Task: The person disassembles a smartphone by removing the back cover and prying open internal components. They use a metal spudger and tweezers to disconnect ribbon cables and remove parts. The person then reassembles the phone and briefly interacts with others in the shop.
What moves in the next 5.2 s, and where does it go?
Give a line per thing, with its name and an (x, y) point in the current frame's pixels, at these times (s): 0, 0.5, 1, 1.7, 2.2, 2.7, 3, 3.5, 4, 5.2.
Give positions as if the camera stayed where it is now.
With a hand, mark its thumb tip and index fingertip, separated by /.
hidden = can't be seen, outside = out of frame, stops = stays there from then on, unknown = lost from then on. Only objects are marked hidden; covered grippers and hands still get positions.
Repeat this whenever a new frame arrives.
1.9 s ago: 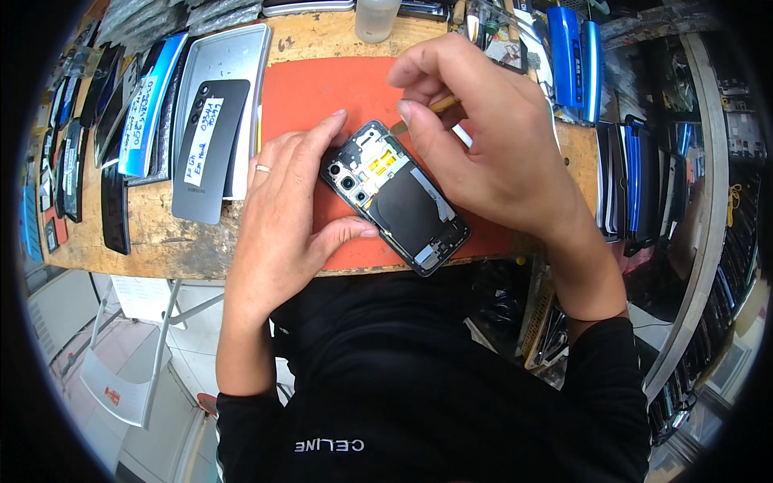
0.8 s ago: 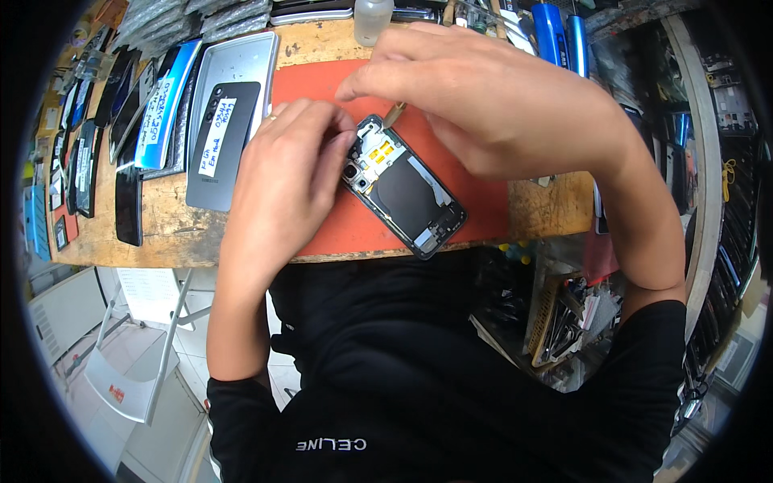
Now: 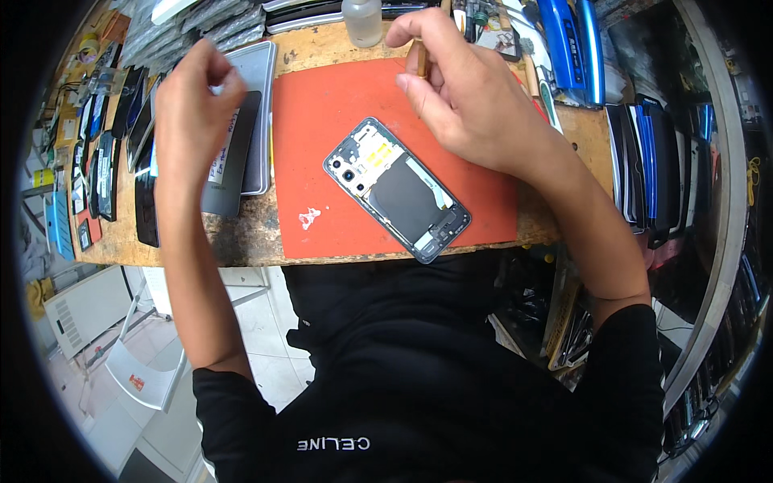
brass precision screwdriver: (417, 63) (440, 96) (477, 107) (460, 208) (471, 196) (476, 190) (479, 190) (527, 156) (507, 155) (494, 162)
black wireless charging coil with metal shield: (400, 191) (400, 191) (403, 195) (400, 195) (413, 196) (448, 268) (462, 356) (222, 116) stops
left hand: (241, 78)/(226, 79) (345, 215)/(370, 141) (350, 189)/(398, 146) (349, 181)/(397, 142) (405, 225)/(400, 162) (444, 309)/(436, 313) (438, 362)/(434, 361) (195, 81)/(189, 71) (360, 179)/(352, 173) (357, 171)/(348, 165)
right hand: (406, 68)/(398, 28) (417, 98)/(430, 64) (447, 104)/(457, 69) (452, 222)/(450, 196) (437, 202)/(435, 190) (455, 194)/(468, 189) (455, 196)/(467, 192) (521, 138)/(525, 130) (485, 152)/(477, 124) (467, 144)/(461, 120)

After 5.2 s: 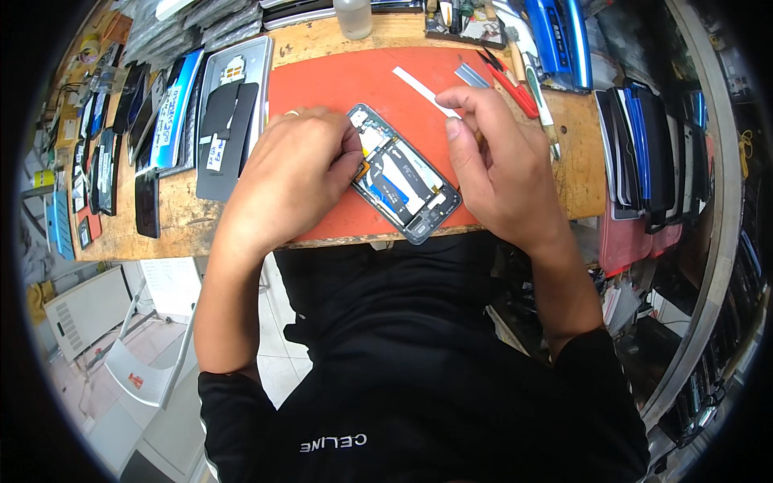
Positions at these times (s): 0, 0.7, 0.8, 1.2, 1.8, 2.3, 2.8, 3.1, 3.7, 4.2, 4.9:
opened smartphone: (390, 174) (373, 150) (373, 150) (373, 146) (363, 127) (375, 147) (374, 149) (373, 145) (373, 147) (370, 133) (359, 131)
brass precision screwdriver: (481, 141) (495, 168) (476, 171) (465, 170) (450, 169) (437, 168) (421, 172) (419, 177) (417, 188) hidden hidden
left hand: (349, 156)/(341, 151) (397, 224)/(369, 199) (400, 219)/(379, 186) (396, 204)/(398, 133) (436, 184)/(413, 119) (411, 201)/(401, 189) (371, 185)/(377, 174) (373, 195)/(401, 159) (396, 201)/(387, 179) (393, 187)/(388, 182) (408, 203)/(420, 128)
right hand: (454, 125)/(447, 101) (471, 160)/(476, 139) (451, 164)/(449, 149) (428, 167)/(416, 148) (441, 194)/(419, 176) (451, 179)/(447, 149) (427, 162)/(441, 150) (412, 165)/(421, 156) (440, 195)/(415, 176) (435, 179)/(454, 167) (424, 204)/(434, 193)

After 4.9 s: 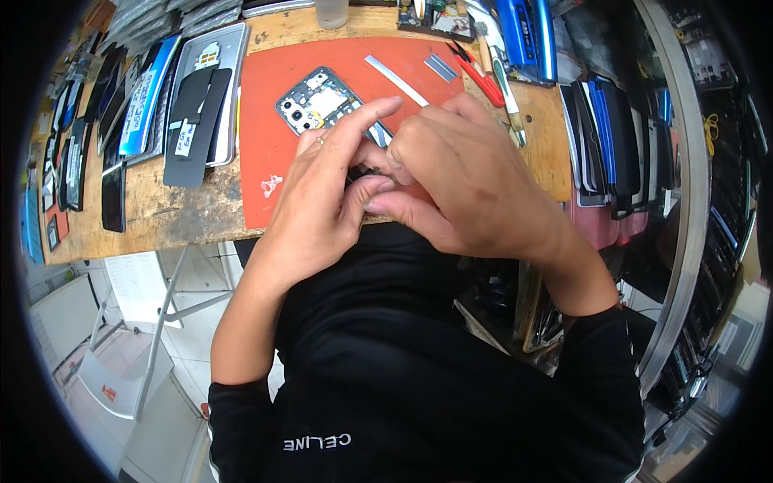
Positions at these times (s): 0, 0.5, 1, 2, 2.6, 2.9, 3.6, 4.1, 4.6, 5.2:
opened smartphone: (331, 114) (327, 116) (343, 132) (346, 130) (347, 126) (347, 122) (348, 133) (343, 132) (339, 125) (339, 126)
brass precision screwdriver: hidden hidden (407, 172) hidden (428, 143) (430, 144) (416, 162) (392, 176) (440, 148) (435, 150)
left hand: (377, 188)/(391, 111) (390, 198)/(388, 113) (371, 198)/(368, 196) (373, 197)/(373, 192) (372, 189)/(368, 176) (382, 173)/(377, 160) (193, 72)/(193, 59) (373, 200)/(374, 186) (373, 193)/(377, 187) (376, 191)/(380, 177)
right hand: (394, 186)/(405, 172) (386, 194)/(376, 181) (427, 181)/(427, 167) (412, 143)/(431, 135) (455, 149)/(441, 127) (452, 148)/(443, 124) (418, 149)/(443, 138) (399, 164)/(422, 160) (439, 132)/(454, 127) (441, 135)/(468, 138)

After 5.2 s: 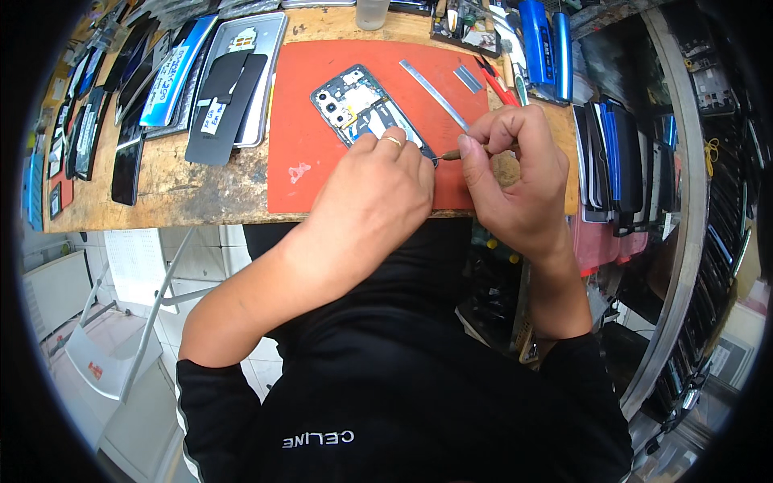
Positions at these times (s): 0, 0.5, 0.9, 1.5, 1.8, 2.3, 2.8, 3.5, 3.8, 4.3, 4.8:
brass precision screwdriver: (461, 153) (418, 183) hidden hidden hidden hidden hidden hidden (399, 172) hidden hidden
left hand: (398, 189)/(403, 177) (351, 187)/(377, 144) (368, 202)/(395, 140) (400, 200)/(394, 117) (397, 211)/(381, 154) (319, 154)/(313, 151) (338, 185)/(357, 105) (390, 205)/(373, 154) (380, 195)/(368, 181) (299, 110)/(290, 111) (383, 202)/(375, 184)
right hand: (467, 140)/(494, 145) (418, 179)/(439, 173) (392, 202)/(398, 187) (416, 217)/(406, 200) (429, 191)/(416, 179) (404, 165)/(426, 157) (385, 195)/(385, 179) (409, 197)/(393, 168) (400, 185)/(412, 153) (433, 173)/(422, 154) (428, 173)/(419, 164)

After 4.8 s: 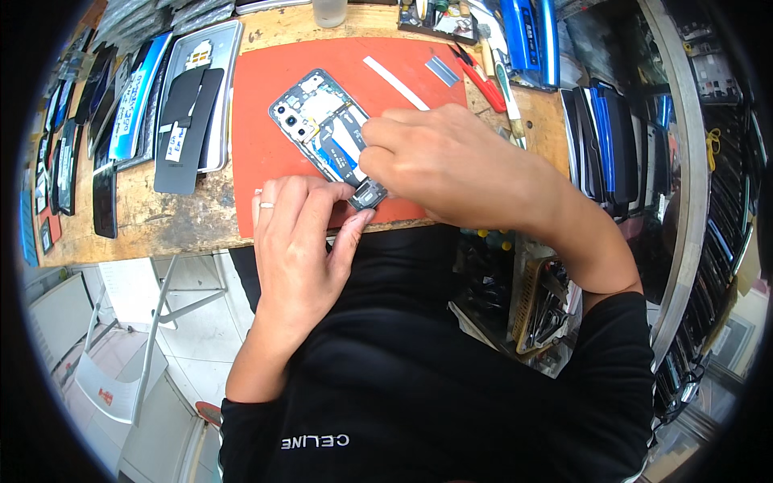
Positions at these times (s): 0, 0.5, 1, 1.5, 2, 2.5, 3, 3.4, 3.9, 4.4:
brass precision screwdriver: hidden hidden hidden hidden (400, 58) (506, 121) (520, 135) hidden hidden hidden
small black loudspeaker module: (371, 193) (372, 191) (382, 183) (376, 194) (223, 53) (188, 71) stops
left hand: (359, 213)/(347, 195) (365, 213)/(348, 193) (365, 209)/(345, 193) (368, 211)/(355, 197) (197, 94)/(198, 98) (193, 126)/(188, 121) (385, 205)/(386, 193) (129, 93)/(124, 90) (279, 188)/(282, 170) (358, 236)/(360, 200)
right hand: (404, 178)/(393, 170) (397, 177)/(389, 166) (408, 184)/(402, 155) (412, 177)/(398, 157) (357, 77)/(351, 58) (527, 80)/(490, 64) (515, 102)/(515, 80) (426, 156)/(411, 140) (424, 172)/(414, 155) (423, 156)/(420, 147)

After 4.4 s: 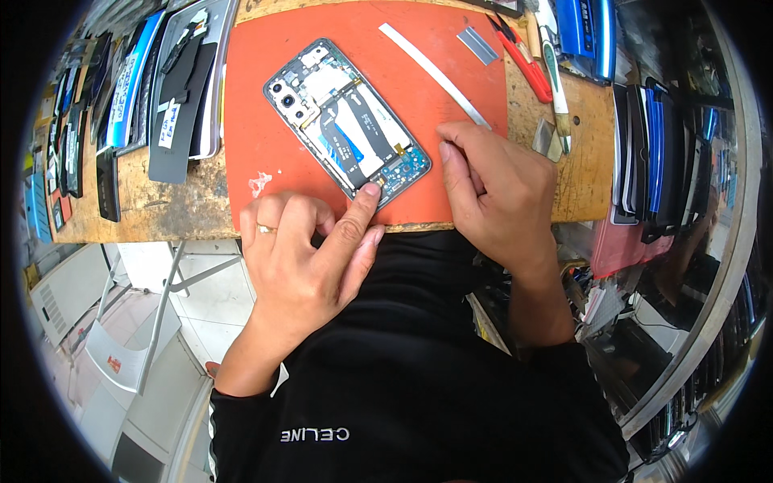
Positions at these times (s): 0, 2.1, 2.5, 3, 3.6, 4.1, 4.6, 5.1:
brass precision screwdriver: hidden (525, 153) (457, 159) (450, 165) (453, 154) (453, 145) (454, 148) (423, 187)
left hand: (367, 230)/(371, 193) (340, 231)/(339, 214) (342, 238)/(342, 214) (346, 238)/(348, 212) (357, 240)/(363, 206) (357, 242)/(366, 204) stops
right hand: (449, 145)/(446, 134) (581, 119)/(548, 97) (435, 150)/(436, 109) (423, 161)/(424, 124) (431, 135)/(437, 104) (430, 128)/(436, 103) (436, 129)/(441, 104) (413, 183)/(417, 157)

